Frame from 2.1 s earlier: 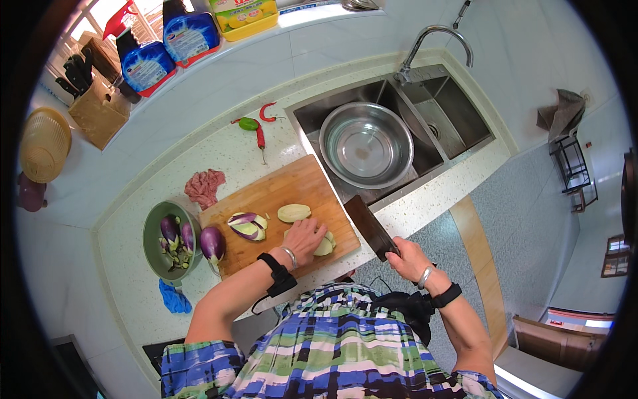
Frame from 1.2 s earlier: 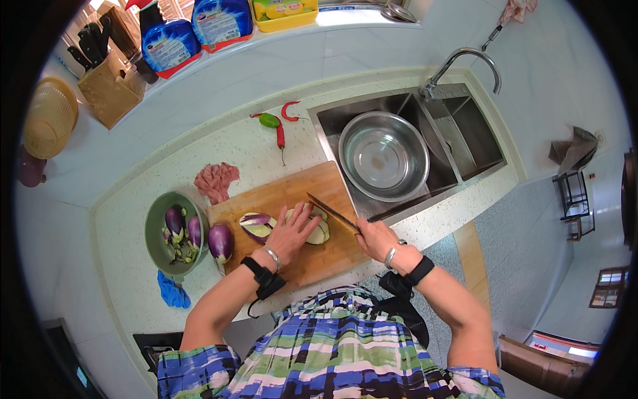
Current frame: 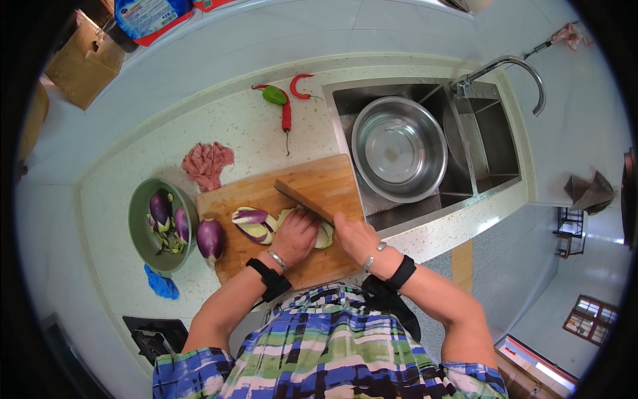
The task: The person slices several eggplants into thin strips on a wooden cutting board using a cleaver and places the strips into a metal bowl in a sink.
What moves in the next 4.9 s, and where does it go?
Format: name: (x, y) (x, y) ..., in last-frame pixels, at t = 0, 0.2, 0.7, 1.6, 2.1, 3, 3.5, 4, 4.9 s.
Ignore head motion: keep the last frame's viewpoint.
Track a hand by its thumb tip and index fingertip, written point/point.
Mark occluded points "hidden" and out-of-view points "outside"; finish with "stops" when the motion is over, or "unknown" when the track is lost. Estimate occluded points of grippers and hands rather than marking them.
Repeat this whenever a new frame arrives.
cleaver: (305, 201) (315, 205) (315, 204) (315, 217) (315, 212) (320, 224) (316, 219) (303, 210) (313, 205)
left hand: (313, 234)/(320, 218) (314, 233)/(320, 218) (314, 234)/(319, 220) (309, 238)/(315, 227) stops
right hand: (343, 229)/(344, 224) (349, 231)/(351, 225) (344, 228)/(348, 223) (349, 241)/(351, 234) (348, 237)/(352, 230) (353, 249)/(357, 244) (347, 246)/(352, 240) (336, 235)/(339, 228) (341, 233)/(345, 226)

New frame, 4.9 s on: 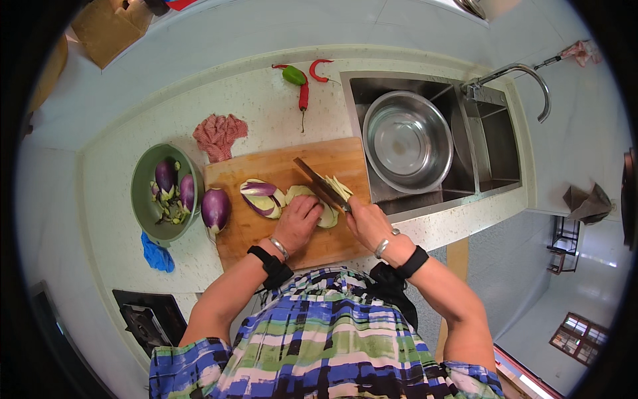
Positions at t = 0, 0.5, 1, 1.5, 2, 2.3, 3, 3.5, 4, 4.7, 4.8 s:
cleaver: (323, 185) (315, 196) (312, 192) (325, 194) (310, 197) (326, 209) (317, 201) (307, 199) (324, 186) (300, 193) (311, 199)
left hand: (316, 220)/(322, 208) (314, 222)/(321, 207) (314, 224)/(320, 209) (303, 222)/(313, 208) stops
right hand: (348, 214)/(353, 208) (345, 224)/(349, 219) (341, 221)/(346, 216) (353, 224)/(358, 217) (343, 227)/(348, 222) (351, 233)/(356, 228) (349, 229)/(353, 222) (344, 221)/(344, 220) (347, 216)/(352, 210) (335, 218)/(339, 215) (342, 223)/(346, 219)

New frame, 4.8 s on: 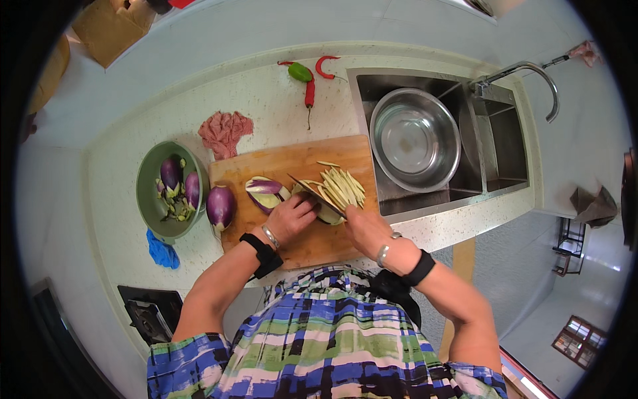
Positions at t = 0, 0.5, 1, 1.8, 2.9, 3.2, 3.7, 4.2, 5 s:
cleaver: (317, 196) (330, 177) (329, 194) (324, 203) (327, 201) (317, 193) (327, 188) (327, 202) (314, 189)
left hand: (307, 217)/(317, 208) (306, 220)/(317, 206) (310, 202)/(309, 214) (308, 206)/(310, 210) (310, 197)/(312, 199) stops
right hand: (349, 221)/(352, 217) (349, 208)/(355, 203) (355, 225)/(361, 218) (354, 228)/(357, 225) (355, 232)/(361, 225) (348, 226)/(353, 220) (349, 217)/(354, 212) (355, 232)/(360, 228) (340, 222)/(346, 218)

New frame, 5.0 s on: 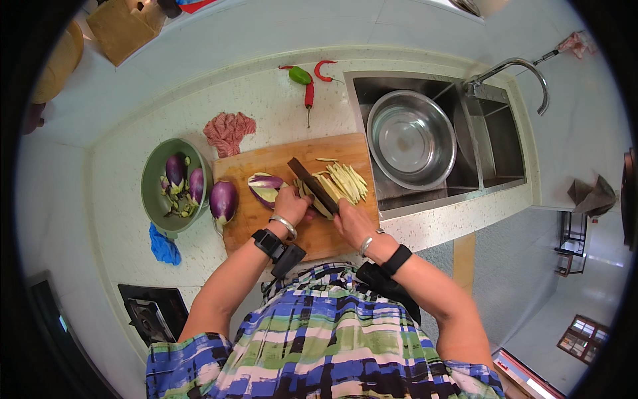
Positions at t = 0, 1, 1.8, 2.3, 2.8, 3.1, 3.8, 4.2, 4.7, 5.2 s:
cleaver: (313, 186) (306, 180) (319, 197) (318, 198) (331, 182) (327, 185) (327, 185) (330, 185) (315, 191) (329, 180)
left hand: (310, 196)/(308, 198) (308, 198)/(309, 199) (305, 197)/(307, 197) (309, 197)/(309, 201) (303, 202)/(305, 202) (302, 204)/(302, 205) (303, 193)/(302, 188) (294, 189)/(296, 184) (294, 192)/(291, 187) (303, 188)/(301, 187)
right hand: (338, 217)/(344, 213) (332, 207)/(337, 203) (346, 227)/(351, 222) (343, 228)/(349, 223) (347, 209)/(353, 204) (347, 215)/(352, 209) (348, 214)/(352, 210) (348, 216)/(354, 211) (336, 220)/(342, 216) (346, 211)/(351, 205)

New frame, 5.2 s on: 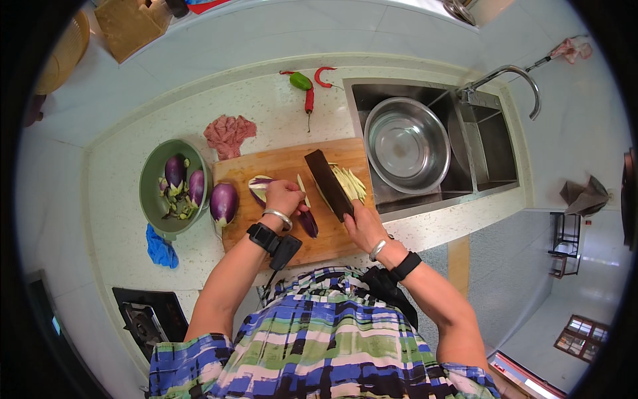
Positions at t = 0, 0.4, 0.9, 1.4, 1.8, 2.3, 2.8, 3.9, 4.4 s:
cleaver: (329, 185) (327, 188) (322, 193) (318, 191) (317, 184) (321, 175) (324, 194) (339, 191) (367, 172)
left hand: (303, 193)/(301, 191) (305, 189)/(303, 192) (302, 190)/(303, 193) (302, 190)/(302, 195) (302, 188)/(303, 192) (306, 192)/(308, 196) (309, 190)/(310, 196) (307, 188)/(310, 195) (339, 201)/(312, 185)
right hand: (346, 215)/(350, 209) (344, 218)/(349, 212) (340, 222)/(345, 216) (337, 220)/(343, 216) (333, 210)/(339, 206) (334, 204)/(339, 198) (338, 225)/(345, 220) (350, 226)/(355, 218) (380, 201)/(385, 197)

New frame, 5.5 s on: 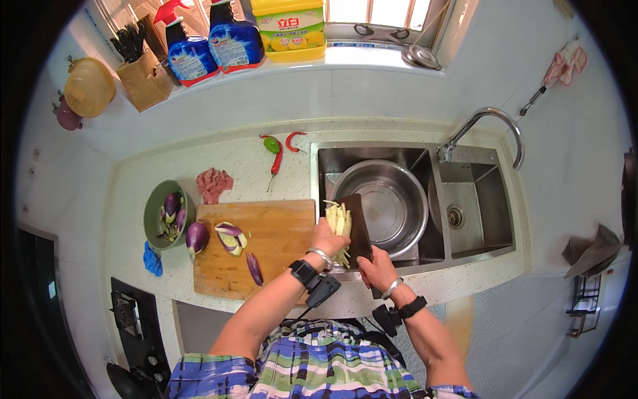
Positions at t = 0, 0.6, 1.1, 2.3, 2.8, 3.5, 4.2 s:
cleaver: (356, 227) (389, 216) (404, 234) (401, 215) (408, 236) (398, 251) (364, 249)
bunch of thin eggplant strips: (339, 225) (386, 203) stops
left hand: (350, 239)/(336, 225) (361, 215)/(362, 202) (396, 229)/(393, 218) (400, 240)/(410, 226) (391, 225)/(385, 206) (387, 220)/(382, 222) (266, 246)/(263, 243)
right hand: (360, 258)/(362, 259) (401, 252)/(409, 242) (411, 263)/(419, 250) (411, 252)/(420, 240) (420, 260)/(422, 255) (426, 270)/(423, 263) (379, 279)/(380, 273)

